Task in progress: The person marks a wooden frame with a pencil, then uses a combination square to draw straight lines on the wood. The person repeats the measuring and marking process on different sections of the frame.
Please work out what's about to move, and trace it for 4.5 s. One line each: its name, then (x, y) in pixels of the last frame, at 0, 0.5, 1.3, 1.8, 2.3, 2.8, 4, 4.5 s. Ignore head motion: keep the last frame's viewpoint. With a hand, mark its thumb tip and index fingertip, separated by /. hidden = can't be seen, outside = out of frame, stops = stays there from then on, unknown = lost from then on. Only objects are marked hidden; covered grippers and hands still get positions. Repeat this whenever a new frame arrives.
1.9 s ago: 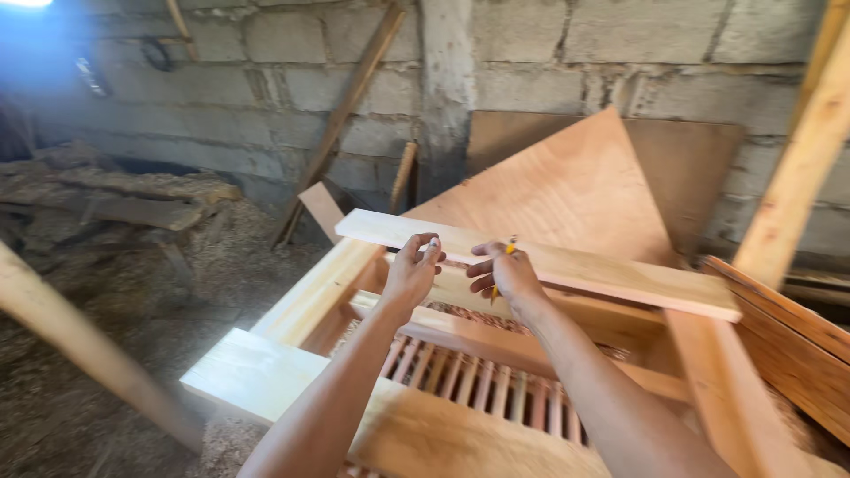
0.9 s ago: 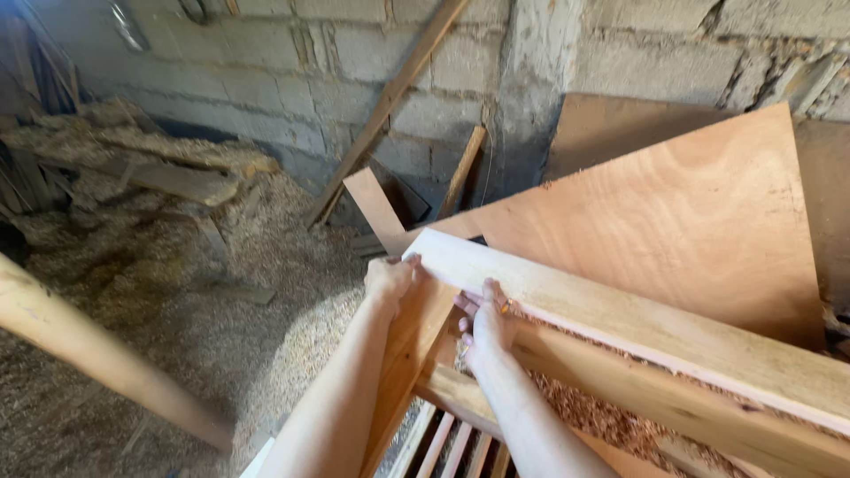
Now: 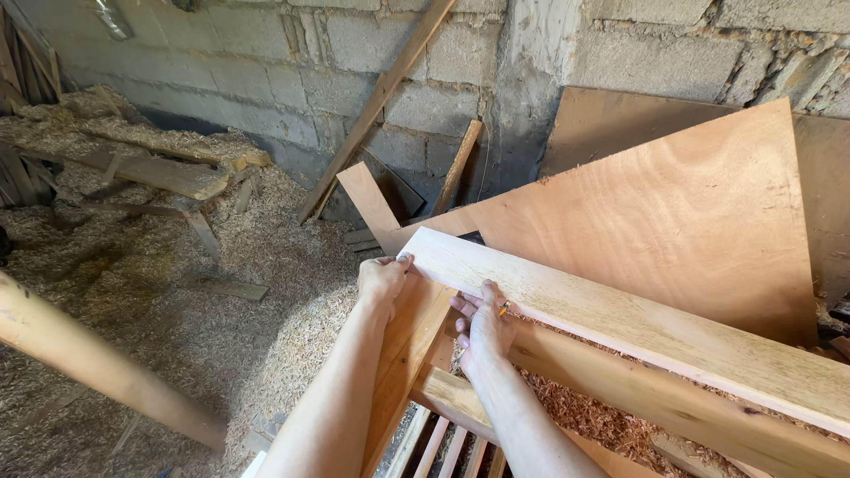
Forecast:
yellow pencil: (502, 311) (500, 312) (459, 304) (384, 392) (387, 443) (380, 433) (377, 386) (540, 477)
long pale plank with pinkish edge: (618, 320) (623, 326) (586, 330) stops
left hand: (410, 256)/(404, 264) (411, 257)/(406, 265) (408, 245)/(381, 225) (329, 455)/(315, 414) outside outside outside outside
right hand: (484, 281)/(468, 294) (486, 282)/(466, 297) (435, 308)/(439, 323) (359, 395)/(335, 398) (337, 437)/(321, 448) (349, 440)/(329, 454) (348, 409)/(352, 436) outside

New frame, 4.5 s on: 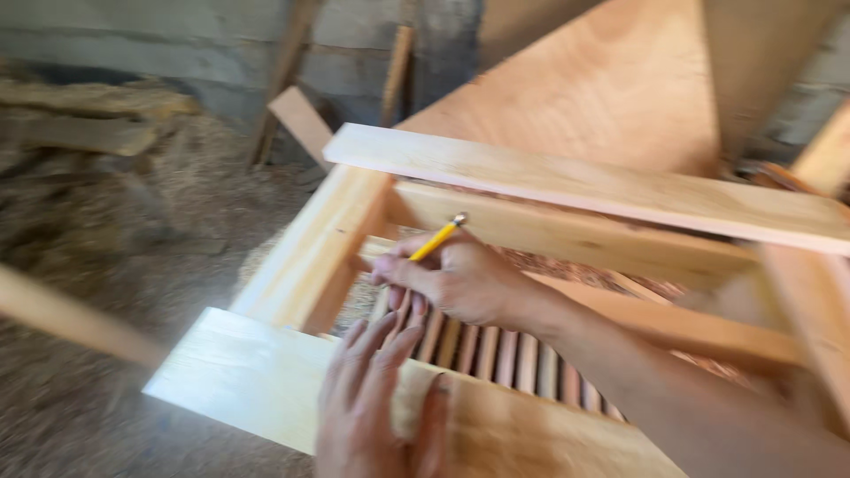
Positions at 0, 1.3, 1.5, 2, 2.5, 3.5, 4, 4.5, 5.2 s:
yellow pencil: (428, 247) outside outside outside outside hidden hidden hidden (816, 387)
wide pale plank with brown speckled grain: (445, 425) outside outside outside outside outside outside outside outside
left hand: (434, 382)/(407, 328) outside outside outside outside outside outside outside outside
right hand: (381, 266)/(378, 289) outside outside outside outside unknown

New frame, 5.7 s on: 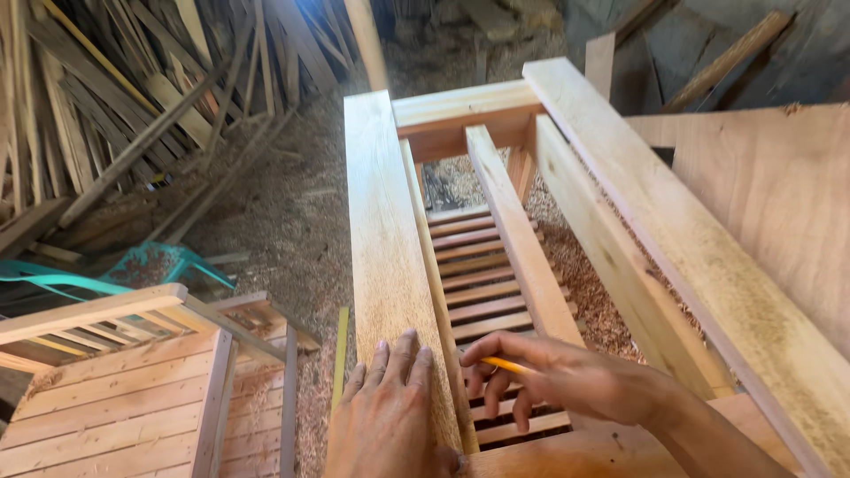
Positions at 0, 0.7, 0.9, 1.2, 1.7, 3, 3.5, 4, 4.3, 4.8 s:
yellow pencil: (507, 365) (512, 415) (508, 437) (508, 446) (519, 442) (517, 444) (519, 445) (526, 442) (497, 329) (460, 223)
left hand: (444, 469)/(415, 348) (462, 468)/(434, 346) (460, 465)/(435, 347) (467, 465)/(439, 348) (471, 466)/(445, 349) (485, 469)/(455, 349) (493, 472)/(459, 349) (479, 463)/(452, 348) (465, 407)/(449, 355) (379, 242)/(366, 192)
right hand: (512, 401)/(463, 371) (521, 424)/(496, 415) (514, 441)/(501, 437) (515, 446)/(508, 440) (526, 438)/(517, 437) (530, 444)/(523, 439) (529, 444)/(525, 441) (532, 434)/(528, 434) (508, 337)/(497, 330) (453, 200)/(452, 193)

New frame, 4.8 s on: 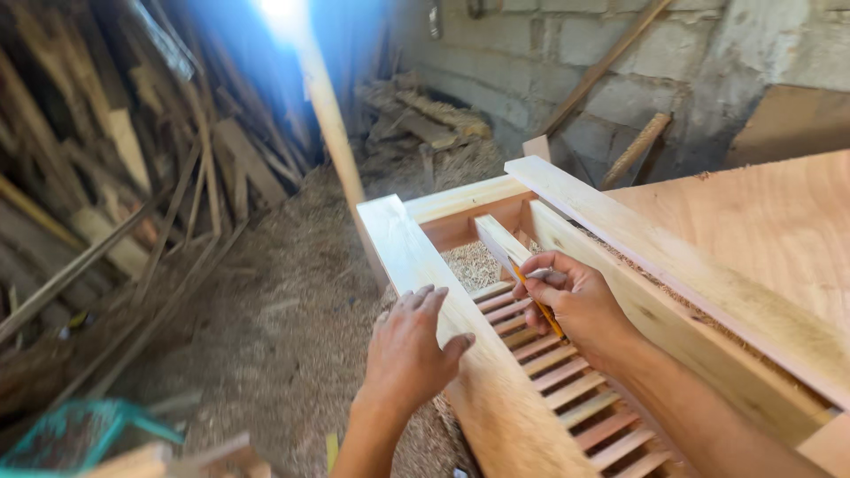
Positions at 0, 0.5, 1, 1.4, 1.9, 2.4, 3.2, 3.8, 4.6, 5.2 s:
yellow pencil: (539, 303) (474, 278) (446, 229) (441, 235) (453, 251) (449, 248) (443, 244) (540, 221) (542, 213) (547, 211)
left hand: (469, 336)/(440, 287) (422, 293)/(404, 247) (417, 220)/(419, 193) (414, 229)/(431, 208) (418, 247)/(423, 243) (415, 240)/(427, 227) (415, 231)/(432, 212) (491, 184)/(515, 167) (546, 185)/(546, 179) (547, 187)/(546, 178)
right hand: (528, 282)/(522, 276) (465, 259)/(464, 251) (449, 230)/(446, 231) (441, 237)/(439, 240) (438, 244)/(439, 247) (438, 251)/(439, 255) (451, 241)/(452, 246) (539, 212)/(539, 210) (543, 217)/(546, 212) (548, 215)/(548, 215)

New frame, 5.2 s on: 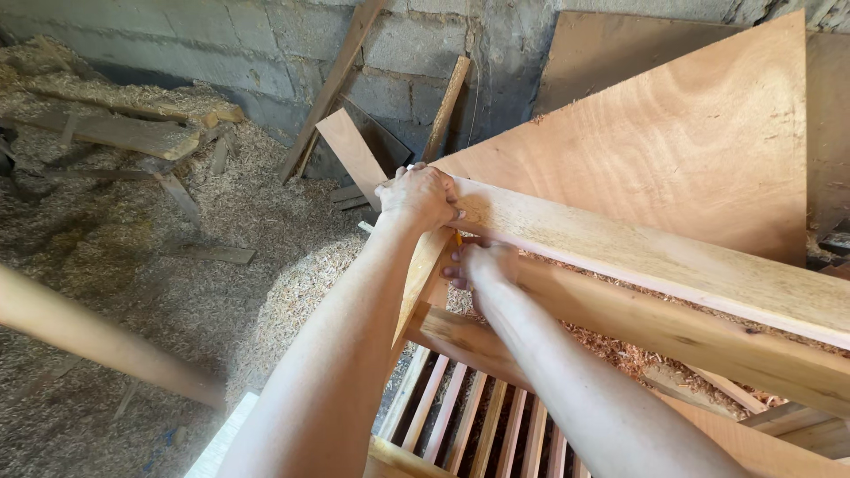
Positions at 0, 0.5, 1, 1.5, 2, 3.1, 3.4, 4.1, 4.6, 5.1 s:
yellow pencil: (460, 244) (474, 245) (691, 356) outside outside outside outside outside outside outside
left hand: (463, 220)/(450, 204) (460, 220)/(449, 201) (591, 243)/(592, 217) outside outside outside outside outside outside outside
right hand: (467, 252)/(461, 248) (476, 258)/(469, 253) (691, 330)/(686, 322) outside outside outside outside outside outside outside

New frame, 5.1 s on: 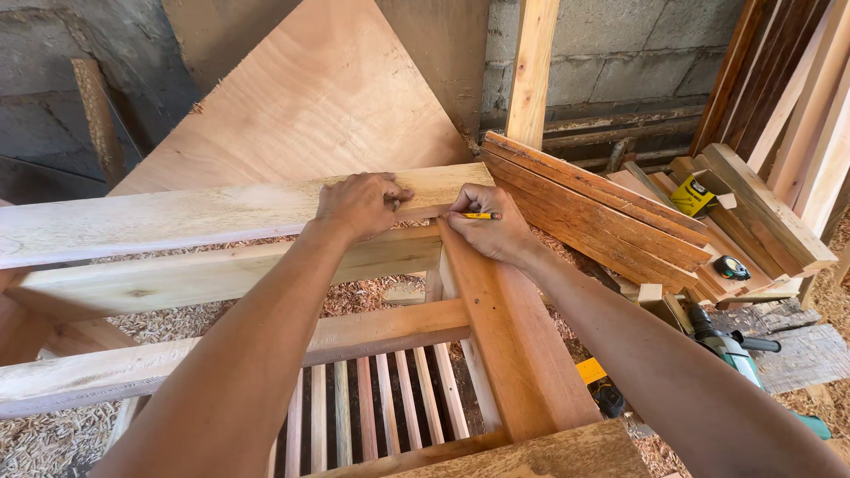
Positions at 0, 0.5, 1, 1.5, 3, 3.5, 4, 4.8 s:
yellow pencil: (475, 215) (474, 216) (478, 216) (475, 216) (603, 260) (526, 231) (505, 333) (465, 355)
left hand: (391, 207)/(412, 197) (389, 208)/(413, 198) (390, 206)/(412, 198) (390, 207)/(412, 199) (393, 212)/(413, 197) (463, 295)/(453, 262) (489, 451)/(449, 421) (422, 406)/(394, 390)
right hand: (450, 216)/(460, 221) (451, 217)/(460, 221) (453, 216)/(463, 221) (451, 217)/(460, 220) (548, 253)/(542, 254) (498, 253)/(490, 255) (479, 372)/(476, 378) (458, 399)/(466, 389)

